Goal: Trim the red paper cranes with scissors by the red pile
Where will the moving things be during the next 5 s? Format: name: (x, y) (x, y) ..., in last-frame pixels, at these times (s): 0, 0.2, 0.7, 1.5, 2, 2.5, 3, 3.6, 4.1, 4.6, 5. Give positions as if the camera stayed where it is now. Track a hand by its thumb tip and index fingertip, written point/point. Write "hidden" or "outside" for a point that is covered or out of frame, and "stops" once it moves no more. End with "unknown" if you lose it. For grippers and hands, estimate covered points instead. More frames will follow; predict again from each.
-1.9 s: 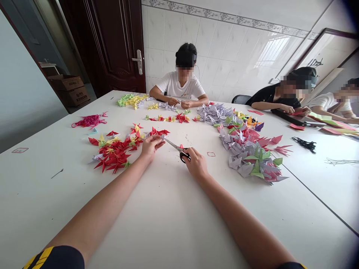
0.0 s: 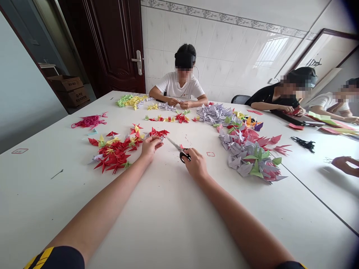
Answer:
black-handled scissors: (179, 149) (183, 146) (182, 147) (178, 152) (179, 152) (179, 152) (178, 151) (184, 143) (189, 135) (189, 138) (177, 140)
left hand: (161, 140)/(159, 138) (161, 138)/(158, 138) (163, 141)/(161, 136) (161, 142)/(163, 135) (161, 142)/(163, 134) (162, 141)/(163, 134) (163, 140)/(164, 135) (161, 137)/(158, 133) (166, 141)/(166, 138) (167, 144)/(169, 142) (170, 147)/(171, 143)
right hand: (186, 155)/(184, 155) (188, 153)/(188, 153) (184, 155)/(188, 153) (182, 157)/(185, 156) (182, 158)/(184, 156) (182, 157)/(184, 156) (182, 157)/(185, 156) (185, 146)/(187, 146) (187, 138)/(194, 139) (187, 140)/(192, 140) (177, 143)/(181, 142)

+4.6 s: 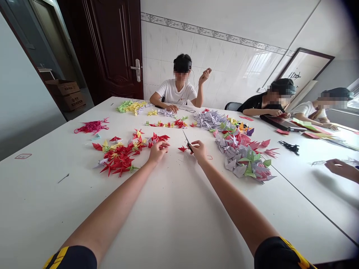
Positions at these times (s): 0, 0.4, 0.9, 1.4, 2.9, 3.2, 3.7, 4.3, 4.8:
black-handled scissors: (188, 143) (178, 145) (189, 145) (186, 145) (184, 148) (186, 146) (185, 149) (188, 143) (187, 150)
red paper crane: (182, 149) (178, 151) (176, 152) (178, 151) (172, 147) (168, 144) stops
left hand: (169, 148)/(170, 146) (171, 151)/(172, 147) (176, 155)/(177, 154) (172, 149)/(174, 149) (170, 149)/(173, 147) (168, 146)/(168, 145) stops
right hand: (187, 144)/(192, 144) (178, 147)/(182, 146) (189, 148)/(192, 148) (186, 150)/(189, 151) (185, 152)/(187, 150) (186, 151)/(189, 150) (188, 153)/(190, 153) (188, 148)/(192, 149) (188, 156)/(191, 155)

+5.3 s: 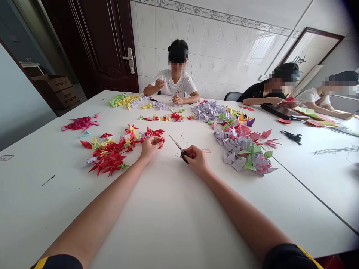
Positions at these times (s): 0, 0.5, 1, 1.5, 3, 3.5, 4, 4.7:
left hand: (164, 142)/(162, 140) (164, 143)/(163, 141) (159, 134)/(163, 140) (161, 138)/(161, 136) stops

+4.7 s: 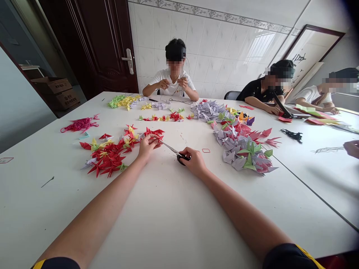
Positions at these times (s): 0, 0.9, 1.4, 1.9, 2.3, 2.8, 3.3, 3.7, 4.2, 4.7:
red paper crane: (158, 140) (157, 140) (157, 139) (160, 140) (164, 143) (165, 143) stops
left hand: (161, 139)/(158, 138) (160, 139)/(158, 138) (161, 139)/(157, 139) (163, 140)/(159, 136) (167, 142)/(162, 137) stops

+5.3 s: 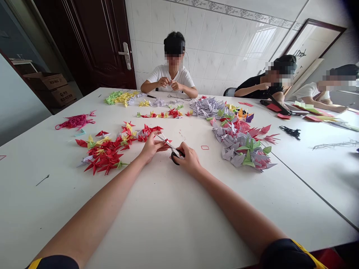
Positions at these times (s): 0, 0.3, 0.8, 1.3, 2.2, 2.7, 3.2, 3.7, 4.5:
red paper crane: (166, 142) (166, 142) (166, 142) (166, 141) (156, 139) stops
left hand: (168, 141)/(162, 133) (167, 142)/(161, 133) (168, 142)/(161, 133) (167, 141)/(161, 133) (158, 135)/(153, 133) (158, 135)/(153, 133) (158, 135)/(153, 133) (158, 135)/(154, 133) (158, 135)/(156, 134)

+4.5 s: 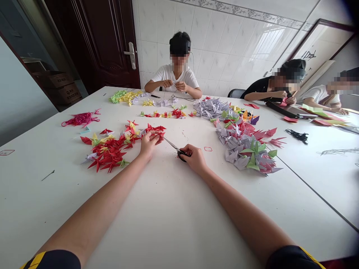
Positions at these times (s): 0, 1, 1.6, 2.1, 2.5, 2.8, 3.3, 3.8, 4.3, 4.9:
black-handled scissors: (177, 149) (181, 144) (177, 147) (177, 148) (178, 148) (179, 147) (179, 146) (177, 148) (179, 144) (184, 138)
right hand: (181, 156)/(181, 154) (186, 152)/(183, 150) (182, 155)/(181, 152) (182, 155)/(181, 153) (184, 155)/(182, 153) (185, 153)/(182, 151) (185, 152)/(180, 152) (183, 155)/(179, 153) (186, 152)/(183, 149) (188, 147)/(188, 144)

